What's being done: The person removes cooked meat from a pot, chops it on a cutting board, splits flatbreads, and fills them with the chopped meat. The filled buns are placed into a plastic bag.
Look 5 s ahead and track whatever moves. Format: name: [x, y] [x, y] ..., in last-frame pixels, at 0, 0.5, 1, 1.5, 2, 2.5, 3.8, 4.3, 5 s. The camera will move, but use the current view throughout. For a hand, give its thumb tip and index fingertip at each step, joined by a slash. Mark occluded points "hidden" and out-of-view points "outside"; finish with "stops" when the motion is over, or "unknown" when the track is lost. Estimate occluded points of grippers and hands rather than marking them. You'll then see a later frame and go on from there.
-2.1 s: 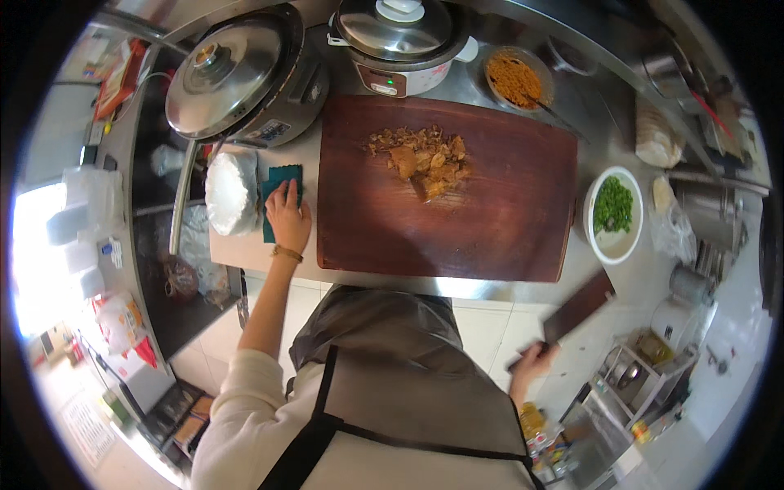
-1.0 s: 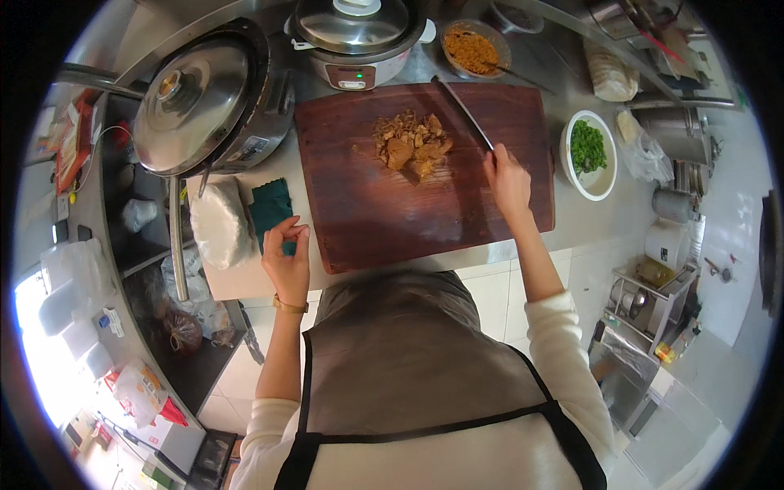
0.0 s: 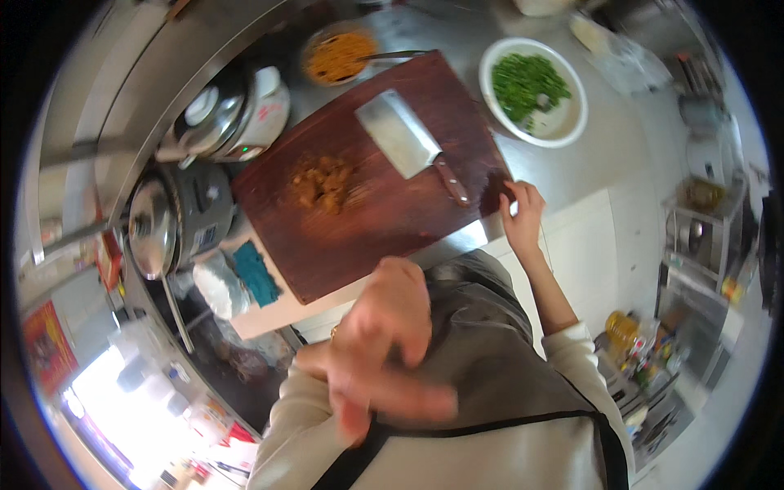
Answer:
flatbread with golden-brown patches: hidden hidden hidden hidden hidden hidden [688, 39] [693, 47] [712, 98]
left hand: [378, 434]/[429, 394] [747, 349]/[733, 386] unknown
right hand: [503, 199]/[508, 186] [574, 337]/[581, 338] [664, 256]/[667, 256] [644, 263]/[641, 266] [727, 156]/[725, 156] [718, 131]/[715, 130] [695, 55]/[689, 44] [695, 54]/[691, 42] unknown

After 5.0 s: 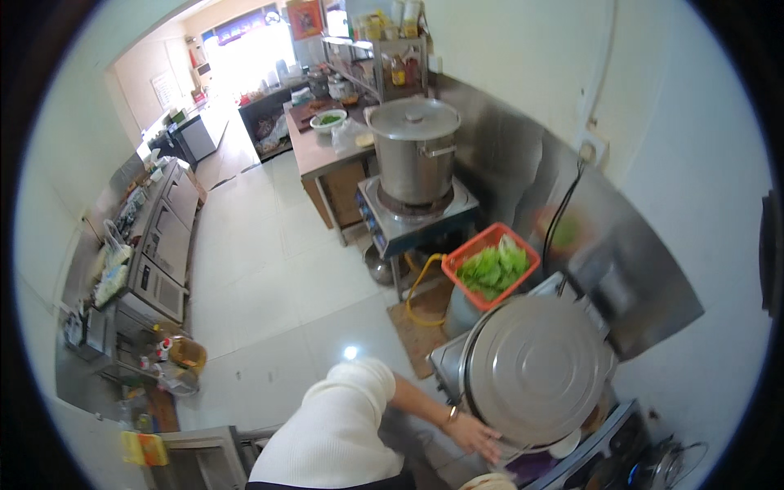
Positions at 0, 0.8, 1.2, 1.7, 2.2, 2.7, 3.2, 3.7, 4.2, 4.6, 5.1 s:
cleaver with wooden handle: hidden [313, 111] [313, 111] [313, 111] [317, 104] [315, 109] [291, 112] stops
flatbread with golden-brown patches: [405, 315] [269, 272] [234, 206] [220, 172] [275, 115] [298, 116] [295, 112] stops
pale speckled flatbread: [488, 484] [289, 247] [274, 181] [279, 139] [305, 114] stops
round metal griddle lid: [537, 367] [415, 265] hidden hidden hidden hidden hidden hidden hidden hidden hidden
left hand: [475, 453]/[484, 456] [262, 271]/[272, 276] [226, 206]/[236, 207] [216, 168]/[220, 171] [273, 112]/[276, 115] [295, 121]/[304, 112] [293, 114]/[300, 111] [293, 113]/[300, 112] [296, 111]/[304, 109] [295, 108]/[304, 107] [299, 103]/[309, 100]
right hand: [498, 476]/[501, 458] [312, 255]/[314, 260] [287, 189]/[290, 190] [284, 144]/[288, 147] [315, 123]/[321, 121] [309, 123]/[312, 124] [283, 123]/[283, 125] stops

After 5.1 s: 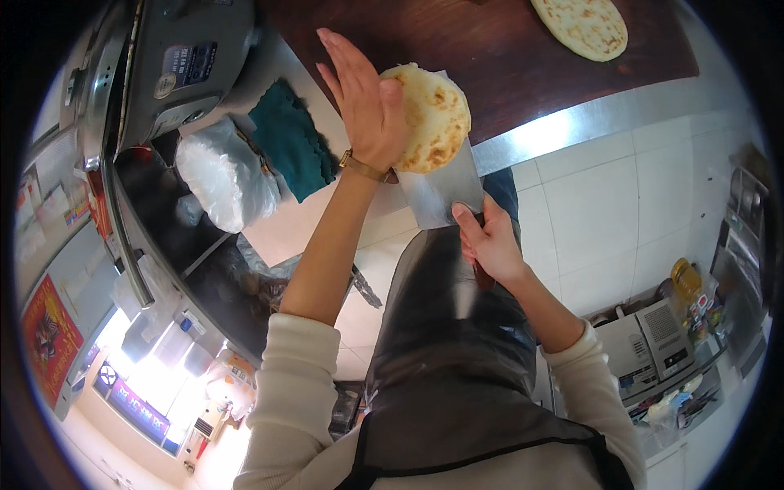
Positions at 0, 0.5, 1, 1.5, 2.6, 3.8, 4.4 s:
cleaver with wooden handle: [439, 171] [504, 114] [694, 137] [696, 107] [648, 83] [623, 110] [710, 118]
flatbread with golden-brown patches: [423, 119] [387, 116] stops
pale speckled flatbread: [581, 24] [581, 24] [576, 28] [599, 22] [600, 56] [639, 55] [656, 39]
left hand: [394, 83]/[340, 31] [367, 85]/[304, 64] [583, 30]/outside [597, 64]/[594, 36] [590, 62]/[580, 21] [604, 26]/outside [611, 35]/outside
right hand: [455, 208]/[452, 205] [523, 202]/[527, 201] [658, 183]/[652, 188] [661, 153]/[657, 161] [608, 133]/[602, 139] [591, 152]/[582, 151] [688, 175]/[683, 180]

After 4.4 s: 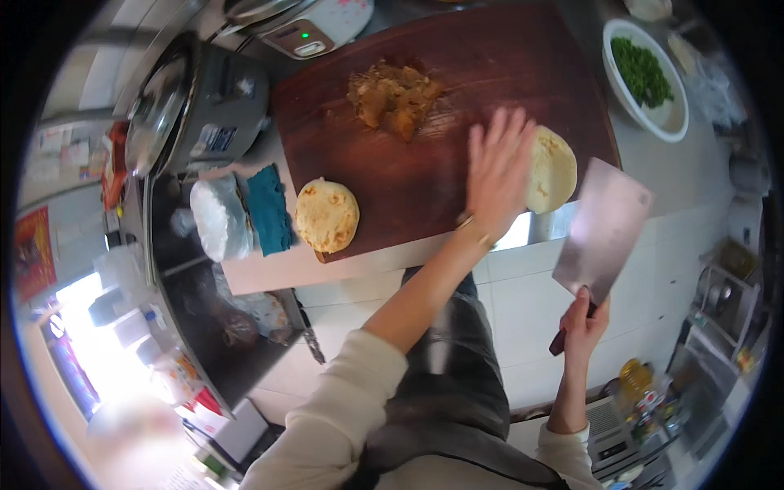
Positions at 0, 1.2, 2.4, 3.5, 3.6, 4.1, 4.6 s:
cleaver with wooden handle: [600, 233] [396, 98] [380, 91] [382, 117] [380, 116] [380, 74] [375, 66]
left hand: [515, 166]/[514, 123] [354, 120]/[358, 114] [345, 111]/[342, 105] [339, 135]/[337, 130] [339, 132]/[339, 127] [344, 90]/[341, 86] [338, 84]/[335, 81]
right hand: [579, 285]/[576, 288] [421, 95]/[440, 80] [410, 88]/[425, 73] [415, 110]/[428, 97] [416, 104]/[426, 91] [411, 73]/[427, 59] [405, 65]/[423, 52]

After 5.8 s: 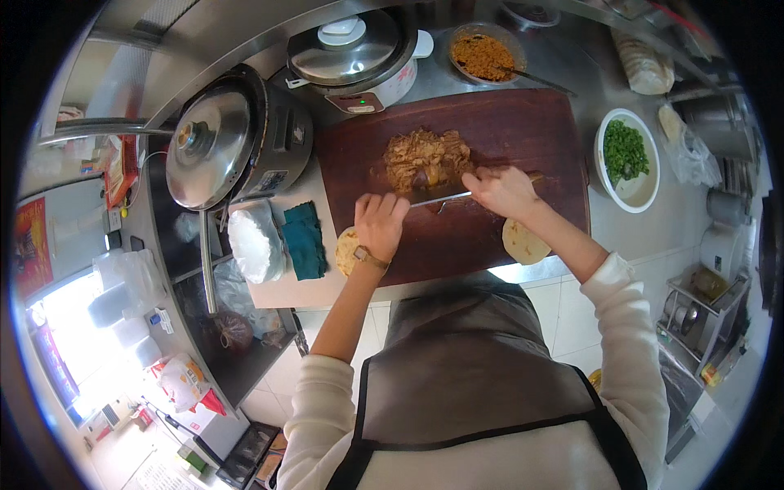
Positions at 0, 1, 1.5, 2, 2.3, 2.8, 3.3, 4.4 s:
cleaver with wooden handle: [437, 200] [419, 149] [420, 147] [436, 154] [461, 151] [448, 158] [419, 156] [437, 158]
left hand: [399, 209]/[401, 207] [382, 158]/[383, 153] [373, 163]/[374, 143] [314, 244]/[301, 229] [320, 234]/[304, 217] [321, 231]/[308, 212] stops
right hand: [472, 188]/[478, 183] [439, 149]/[458, 136] [452, 152]/[467, 143] [454, 191]/[464, 187] [469, 194]/[480, 192] [454, 204]/[464, 204] [430, 201]/[441, 198] [448, 200]/[459, 198]

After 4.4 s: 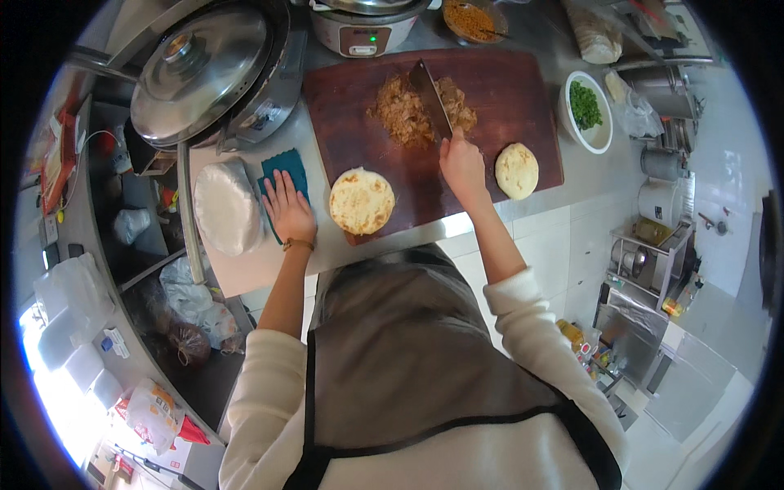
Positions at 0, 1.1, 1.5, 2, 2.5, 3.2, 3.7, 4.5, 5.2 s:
cleaver with wooden handle: [432, 102] [469, 115] [438, 99] [427, 107] [418, 105] [415, 109] [410, 111] [433, 92] [428, 107]
right hand: [445, 141]/[454, 140] [471, 145]/[473, 153] [448, 140]/[457, 138] [439, 146]/[449, 139] [445, 139]/[454, 135] [453, 127]/[458, 116] [450, 137]/[452, 125] [463, 121]/[470, 113] [462, 137]/[469, 126]

